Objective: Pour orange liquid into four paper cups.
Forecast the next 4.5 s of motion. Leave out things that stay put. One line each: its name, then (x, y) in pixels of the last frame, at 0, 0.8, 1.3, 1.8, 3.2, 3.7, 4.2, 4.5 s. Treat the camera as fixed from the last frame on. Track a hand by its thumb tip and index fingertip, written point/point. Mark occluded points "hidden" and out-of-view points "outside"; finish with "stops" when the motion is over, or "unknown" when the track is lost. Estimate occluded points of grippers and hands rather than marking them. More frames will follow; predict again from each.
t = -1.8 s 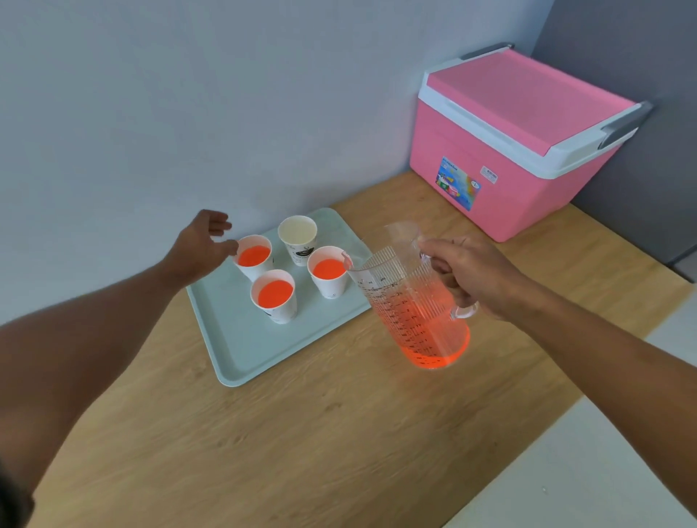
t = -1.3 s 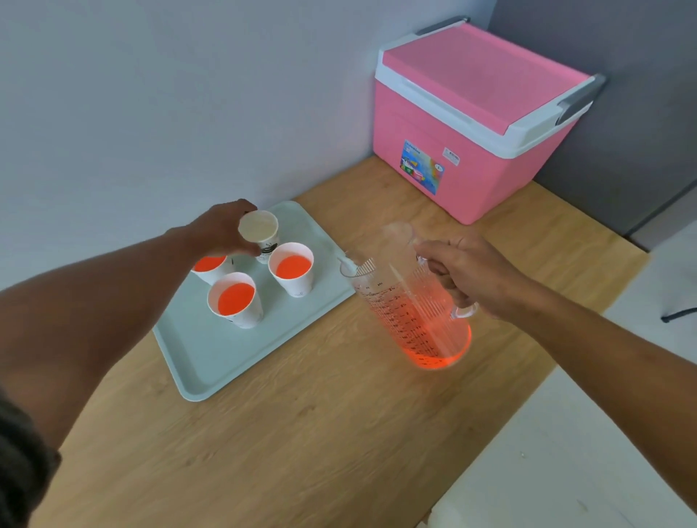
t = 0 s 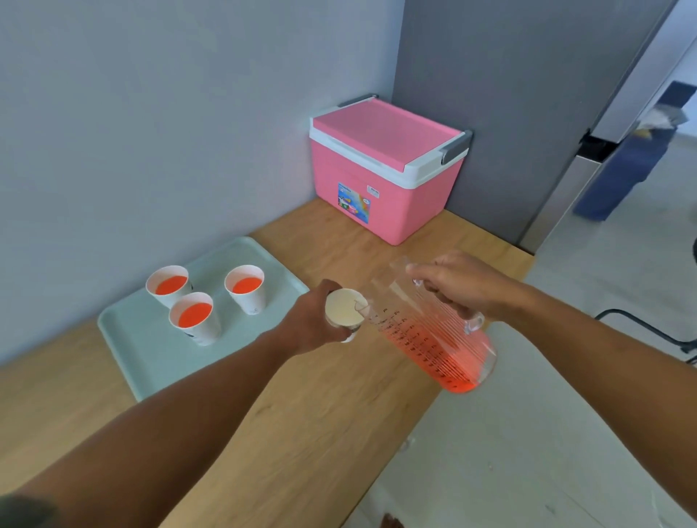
clear measuring pitcher: (428, 329) (430, 344) (427, 346) (416, 340) (363, 302) (345, 284) (341, 273) (341, 277)
white paper cup: (345, 314) (336, 335) (330, 341) (323, 337) (249, 247) (217, 249) (219, 264) (217, 263)
left hand: (354, 334)/(343, 293) (347, 352)/(333, 315) (342, 358)/(327, 322) (336, 354)/(320, 317) (266, 255)/(238, 225) (230, 258)/(206, 232) (226, 279)/(210, 249) (227, 278)/(209, 249)
right hand: (401, 263)/(438, 287) (386, 286)/(412, 293) (376, 291)/(404, 295) (367, 284)/(393, 290) (366, 240)/(396, 255) (353, 236)/(381, 249) (356, 230)/(385, 250) (359, 238)/(385, 257)

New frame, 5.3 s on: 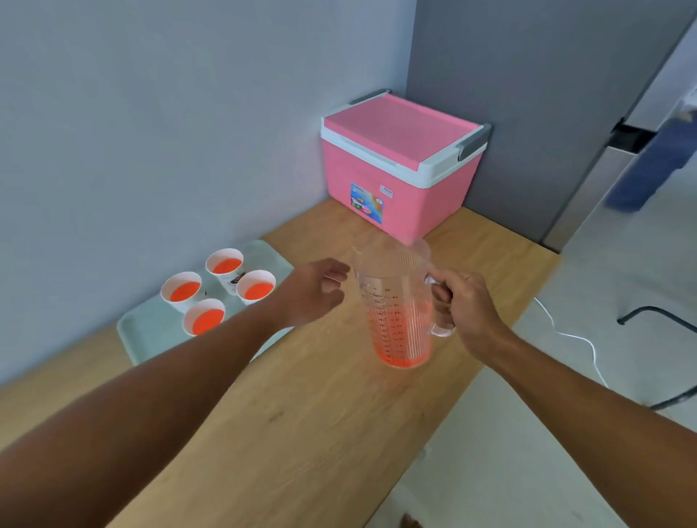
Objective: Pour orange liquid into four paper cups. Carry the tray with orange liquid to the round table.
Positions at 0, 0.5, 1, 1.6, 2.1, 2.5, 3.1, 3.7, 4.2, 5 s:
clear measuring pitcher: (396, 305) (473, 318) (500, 282) (483, 228) (466, 215) (457, 215) (460, 220) stops
left hand: (337, 296)/(346, 274) (464, 348)/(456, 306) (513, 310)/(492, 268) (490, 250)/(474, 216) (476, 234)/(458, 207) (478, 231)/(452, 208) (445, 271)/(425, 261) (331, 423)/(313, 416) (256, 468)/(236, 462) (230, 348)/(192, 350)
right hand: (429, 271)/(454, 297) (530, 296)/(560, 326) (564, 260)/(575, 283) (534, 208)/(538, 223) (508, 184)/(513, 201) (500, 185)/(507, 200) (508, 239)/(518, 254) (432, 298)/(442, 304) (358, 319)/(364, 322) (267, 307)/(276, 291)

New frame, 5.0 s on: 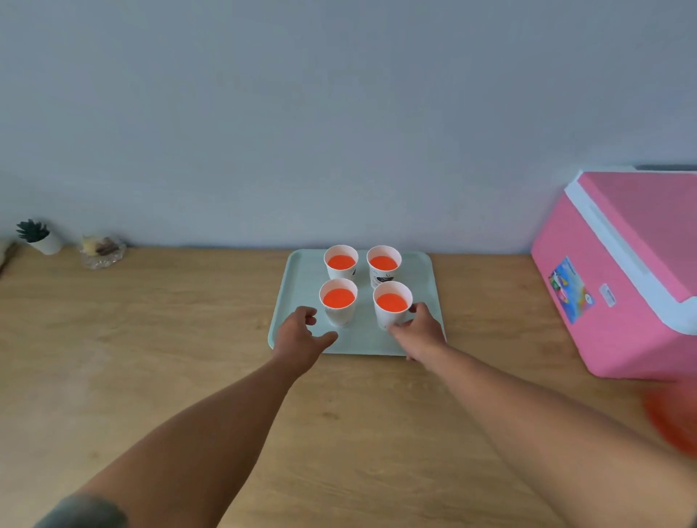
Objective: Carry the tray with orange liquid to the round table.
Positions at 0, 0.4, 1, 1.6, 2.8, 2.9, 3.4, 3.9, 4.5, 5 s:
pale green tray: (357, 302) (357, 302) (357, 302) (357, 302) (360, 358) (360, 368) (399, 442) outside outside hidden
white paper cup: (383, 266) (383, 266) (383, 266) (383, 266) (390, 316) (394, 326) (454, 411) outside hidden hidden
white paper cup: (341, 263) (341, 263) (341, 263) (341, 263) (341, 314) (344, 321) (392, 385) (586, 527) outside hidden
white paper cup: (339, 302) (339, 301) (339, 302) (340, 302) (338, 362) (339, 370) (375, 441) outside outside hidden
white paper cup: (392, 305) (389, 303) (384, 303) (384, 304) (390, 363) (392, 374) (438, 469) outside outside hidden
left hand: (337, 333)/(314, 312) (344, 319)/(319, 297) (342, 319)/(324, 304) (274, 322)/(266, 304) (265, 399)/(271, 349) (264, 407)/(273, 357) (284, 455)/(307, 393) (412, 523)/(443, 456) outside outside
right hand: (388, 323)/(406, 313) (377, 319)/(398, 312) (369, 319)/(393, 314) (433, 338)/(451, 321) (455, 419)/(448, 354) (459, 435)/(454, 367) outside/(513, 489) outside unknown

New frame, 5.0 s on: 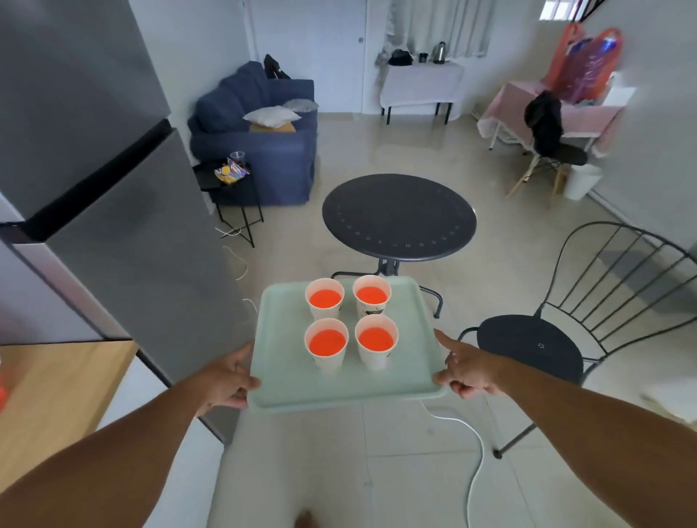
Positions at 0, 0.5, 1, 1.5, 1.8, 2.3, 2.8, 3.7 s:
pale green tray: (346, 344) (365, 280) (381, 241) (392, 215) (391, 205) (390, 199) (392, 204) (392, 205)
white paper cup: (371, 295) (394, 249) (406, 216) (411, 194) (409, 187) (408, 184) (410, 191) (408, 193)
white paper cup: (325, 298) (355, 242) (374, 210) (384, 191) (384, 184) (385, 180) (388, 188) (386, 191)
white paper cup: (327, 344) (351, 279) (370, 240) (380, 216) (381, 206) (381, 200) (384, 206) (382, 207)
white paper cup: (376, 341) (391, 287) (403, 248) (408, 221) (407, 211) stops
left hand: (257, 391)/(262, 346) (291, 295)/(299, 269) (319, 254)/(325, 234) (341, 227)/(341, 213) (344, 216)/(344, 203) (347, 205)/(349, 195) (353, 209)/(353, 200) (355, 207)/(352, 206)
right hand: (440, 387)/(433, 333) (433, 331)/(443, 293) (438, 281)/(443, 253) (442, 243)/(441, 219) (437, 231)/(438, 208) (428, 222)/(432, 205) stops

